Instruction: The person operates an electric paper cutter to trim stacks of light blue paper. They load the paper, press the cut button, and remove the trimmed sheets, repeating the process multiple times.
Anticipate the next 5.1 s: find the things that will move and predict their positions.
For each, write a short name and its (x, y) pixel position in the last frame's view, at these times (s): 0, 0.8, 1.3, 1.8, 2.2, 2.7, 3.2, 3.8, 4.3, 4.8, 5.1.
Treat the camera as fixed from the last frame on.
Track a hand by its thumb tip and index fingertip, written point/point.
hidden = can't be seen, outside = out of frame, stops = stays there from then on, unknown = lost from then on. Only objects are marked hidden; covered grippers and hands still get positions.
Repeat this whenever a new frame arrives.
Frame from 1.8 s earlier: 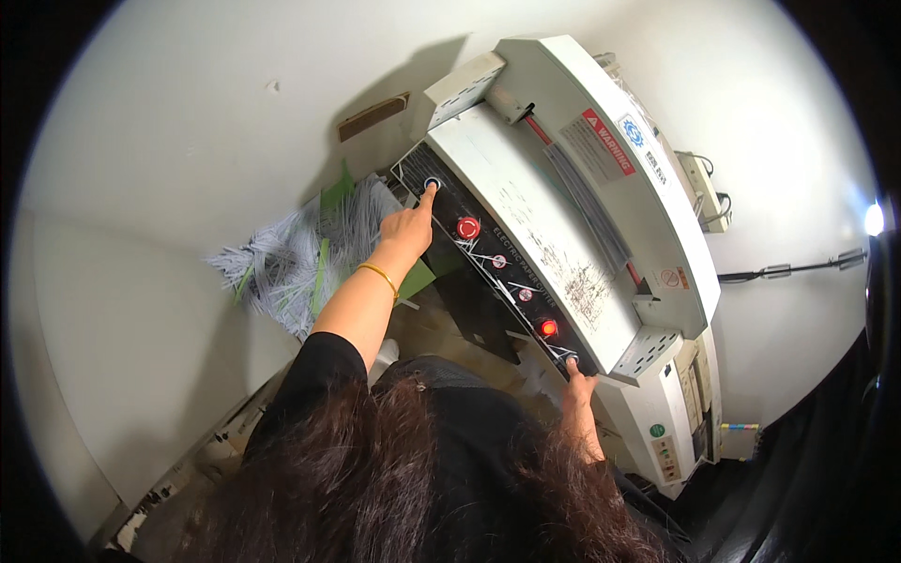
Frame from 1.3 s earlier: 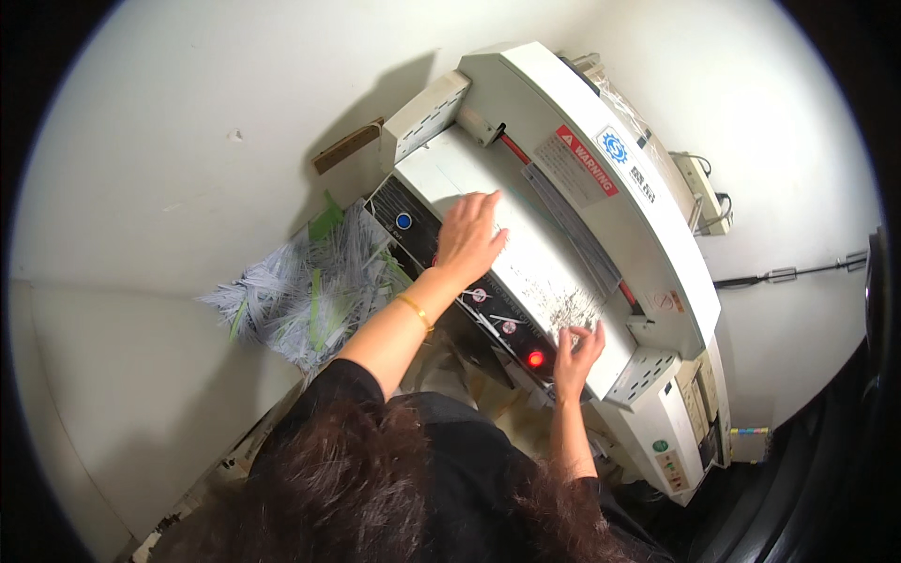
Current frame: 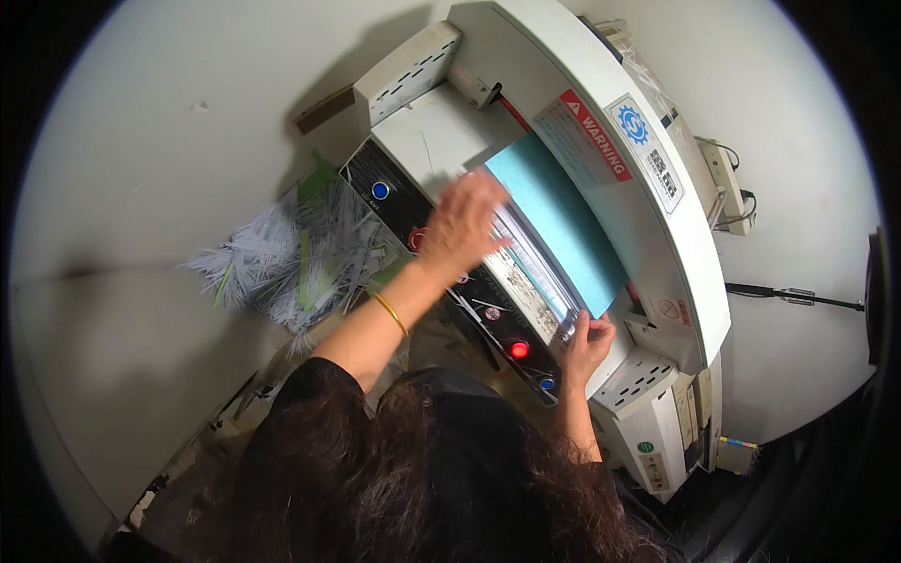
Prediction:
light blue paper stack: (558, 222) (558, 222) (558, 222) (558, 222) (558, 222) (575, 229) (570, 210) (576, 223) stops
bunch of trimmed paper strips: (532, 265) (518, 249) (511, 232) (494, 216) (500, 232) (510, 261) (509, 258) (508, 253) (504, 244) (518, 254) (518, 254)
left hand: (508, 242)/(503, 191) (547, 281)/(551, 253) (549, 284)/(548, 253) (543, 277)/(547, 250) (537, 279)/(545, 261) (528, 276)/(554, 263) (530, 269)/(549, 253) (547, 266)/(552, 244) (528, 261)/(542, 240) (555, 242)/(548, 232) (607, 309)/(612, 298)
right hand: (583, 313)/(588, 325) (585, 305)/(598, 296) (564, 302)/(582, 292) (554, 278)/(562, 264) (549, 291)/(551, 288) (576, 302)/(609, 287) (570, 291)/(599, 269) (568, 311)/(593, 298) (570, 306)/(589, 296) (642, 433)/(642, 428) (654, 451)/(654, 447)

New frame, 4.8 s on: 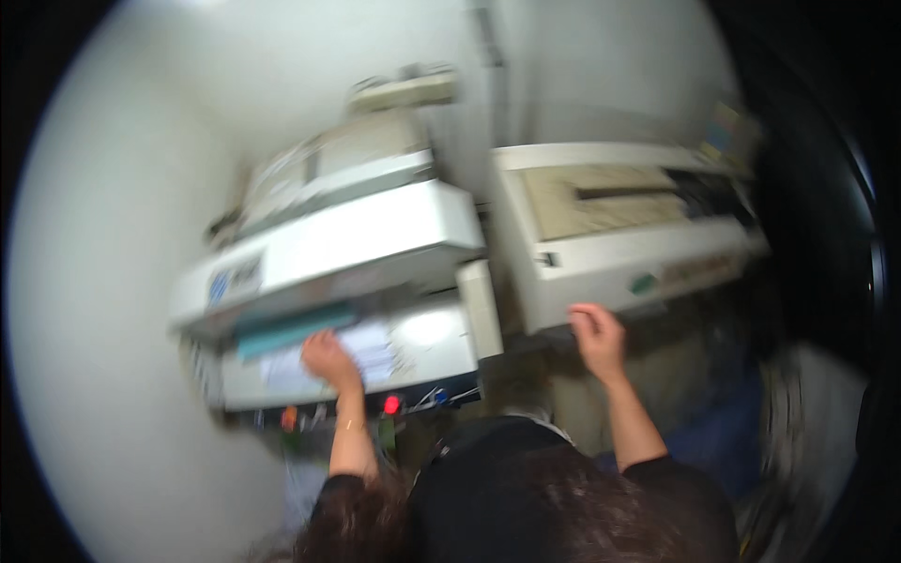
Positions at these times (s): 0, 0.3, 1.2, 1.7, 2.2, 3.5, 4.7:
bunch of trimmed paper strips: (327, 367) (327, 367) (327, 367) (327, 367) (327, 367) (327, 367) (347, 369)
left hand: (330, 336)/(328, 334) (389, 321)/(378, 314) (643, 354)/(647, 346) (659, 382)/(661, 379) (613, 497)/(626, 497) (391, 339)/(393, 321) (351, 345)/(340, 335)
right hand: (579, 316)/(575, 312) (637, 294)/(633, 291) (670, 365)/(673, 365) (636, 438)/(635, 445) (559, 535)/(552, 539) (509, 358)/(518, 354) (363, 302)/(370, 304)

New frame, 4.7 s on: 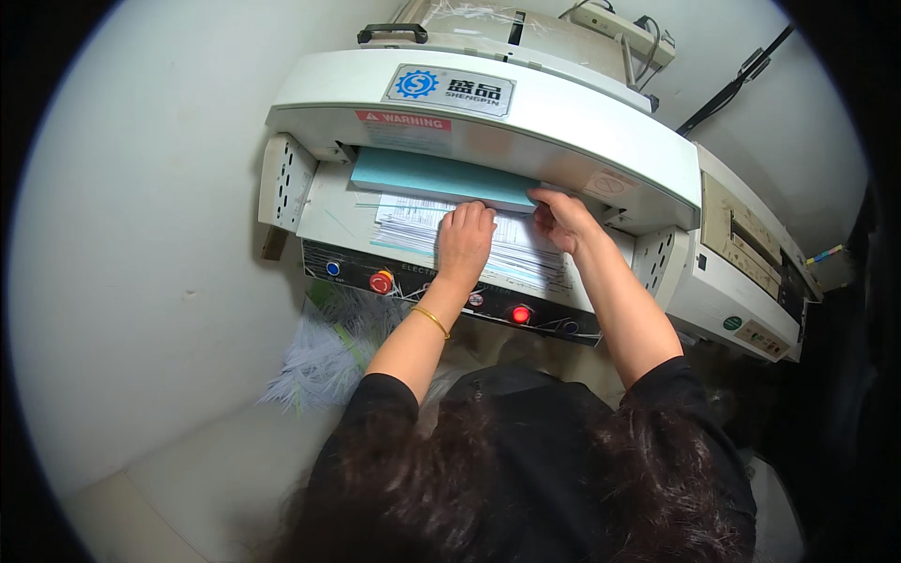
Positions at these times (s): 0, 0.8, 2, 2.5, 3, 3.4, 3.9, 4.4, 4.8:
light blue paper stack: (443, 179) (440, 183) (439, 181) (439, 181) (439, 181) (439, 181) (439, 181) (444, 180) (449, 214)
bunch of trimmed paper strips: (479, 252) (466, 253) (461, 285) (365, 353) (256, 360) hidden hidden hidden hidden
white printed backing sheet: (429, 214) (429, 214) (429, 214) (429, 214) (429, 214) (429, 214) (429, 214) (429, 214) (443, 286)
left hand: (492, 229)/(490, 212) (502, 241)/(498, 237) (495, 285)/(502, 276) (376, 342)/(377, 330) (302, 345)/(280, 325) (350, 328)/(362, 315) (395, 218)/(346, 181) (418, 212)/(370, 168) (402, 253)/(367, 207)
right hand: (530, 192)/(534, 198) (527, 192)/(524, 209) (531, 297)/(535, 273) (490, 270)/(486, 241) (497, 282)/(500, 282) (395, 354)/(389, 336) (551, 194)/(548, 195) (529, 180)/(535, 185) (527, 254)/(529, 258)

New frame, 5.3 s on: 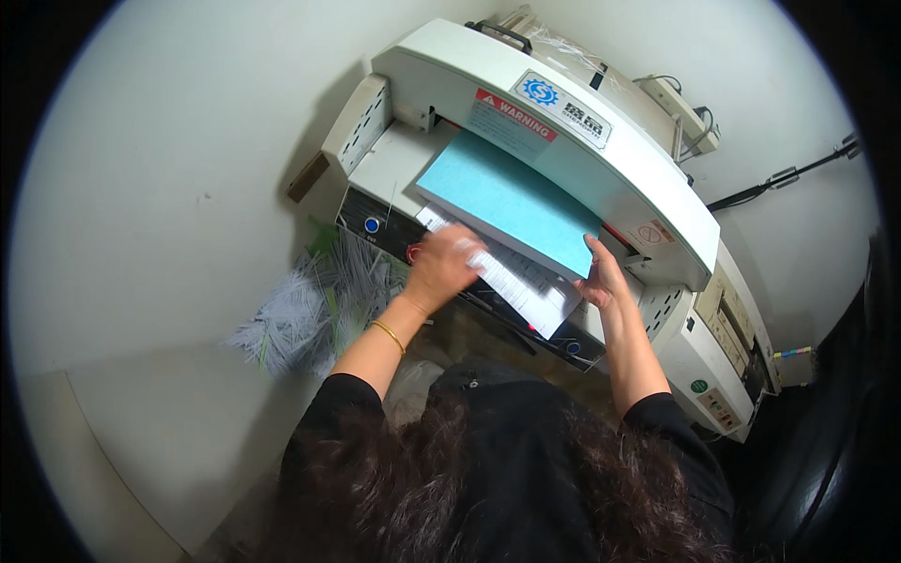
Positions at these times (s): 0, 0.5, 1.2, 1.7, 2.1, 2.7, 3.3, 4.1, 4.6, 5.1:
light blue paper stack: (508, 201) (508, 198) (572, 255) (546, 223) (534, 214) (543, 218) (546, 218) (537, 214) (535, 206) (540, 205)
white printed backing sheet: (510, 279) (490, 253) (485, 238) (498, 250) (528, 246) (530, 246) (531, 250) (523, 243) (527, 228) (532, 228)
left hand: (478, 270)/(483, 237) (529, 288)/(535, 271) (547, 304)/(550, 279) (541, 309)/(549, 284) (551, 288)/(539, 269) (500, 281)/(508, 252) (499, 233)/(510, 198) (477, 216)/(476, 190) (481, 203)/(481, 174) (493, 197)/(490, 168)
right hand: (588, 234)/(573, 244) (577, 240)/(563, 243) (565, 308)/(550, 303) (528, 229)/(521, 230) (529, 218)/(509, 217) (519, 237)/(505, 239) (565, 268)/(573, 262) (567, 274)/(584, 261) (570, 259)/(586, 246) (578, 253)/(590, 240)

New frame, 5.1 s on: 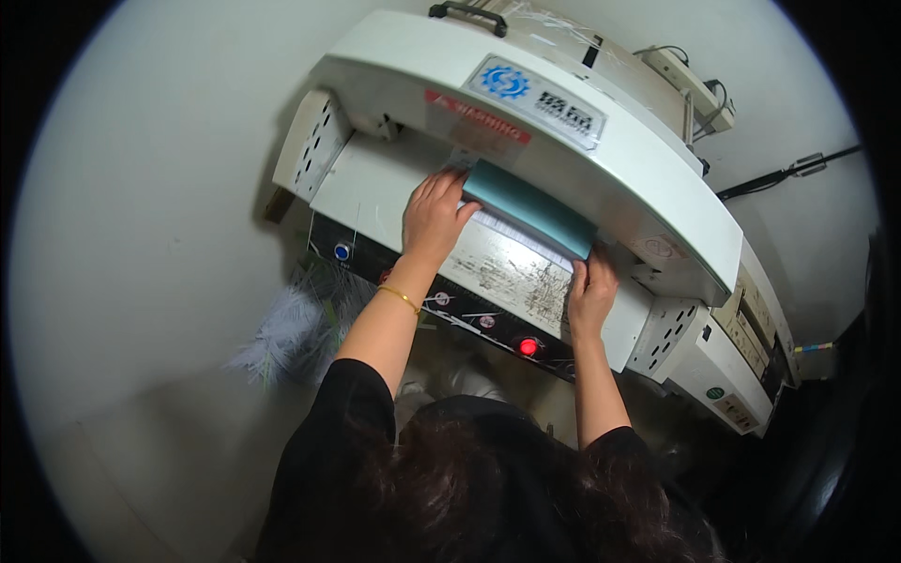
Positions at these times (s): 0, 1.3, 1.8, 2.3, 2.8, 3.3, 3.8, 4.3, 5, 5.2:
light blue paper stack: (529, 210) (567, 115) (550, 127) (559, 121) (565, 119) (510, 213) (532, 200) (547, 180) (559, 162) (563, 164)
white printed backing sheet: (521, 239) (532, 252) (532, 252) (532, 252) (532, 252) (532, 252) (516, 229) (490, 173) (501, 143) (504, 144)
black back gauge knob: (703, 166) (701, 169) (691, 170) (695, 172) (698, 168) (725, 172) hidden hidden hidden hidden
left hand: (473, 206)/(466, 174) (454, 215)/(448, 180) (439, 227)/(435, 187) (453, 217)/(443, 182) (452, 218)/(441, 182) (457, 207)/(440, 172) (533, 254)/(533, 215) (551, 223)/(548, 187) (566, 196)/(568, 167) (564, 202)/(566, 171)
right hand: (578, 262)/(591, 245) (716, 166)/(698, 176) (700, 164)/(688, 164) (707, 164)/(692, 163) (699, 174)/(698, 159) (749, 269)/(763, 255) (533, 283)/(550, 251) (544, 254)/(560, 223) (559, 231)/(574, 199) (567, 228)/(580, 202)

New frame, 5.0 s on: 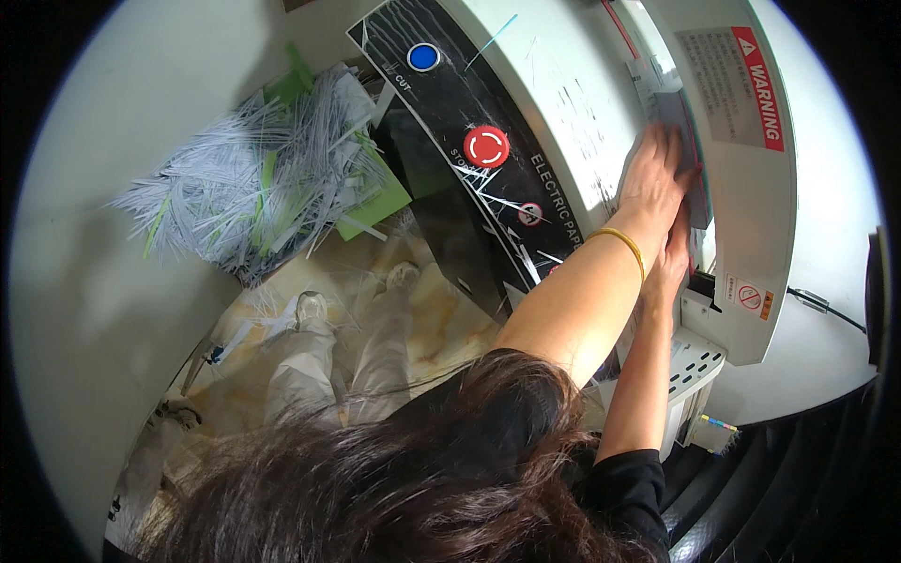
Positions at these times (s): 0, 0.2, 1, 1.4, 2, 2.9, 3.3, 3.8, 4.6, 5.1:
white printed backing sheet: (652, 99) (652, 101) (653, 95) (651, 97) (654, 101) (649, 91) (649, 87) (651, 87) (654, 92) (636, 78)
left hand: (678, 191)/(691, 169) (674, 195)/(690, 170) (676, 183)/(686, 144) (677, 185)/(688, 148) (674, 183)/(687, 146) (680, 160)/(685, 121) (677, 162)/(680, 124) (679, 165)/(682, 126) (676, 174)/(680, 131) (665, 182)/(673, 125)
right hand: (659, 218)/(680, 199) (664, 221)/(679, 204) (672, 229)/(682, 214) (673, 227)/(680, 214) (673, 229)/(682, 213) (684, 231)/(693, 237) (693, 228)/(700, 230) (693, 228)/(690, 229) (692, 230)/(689, 229) (685, 222)/(686, 218)

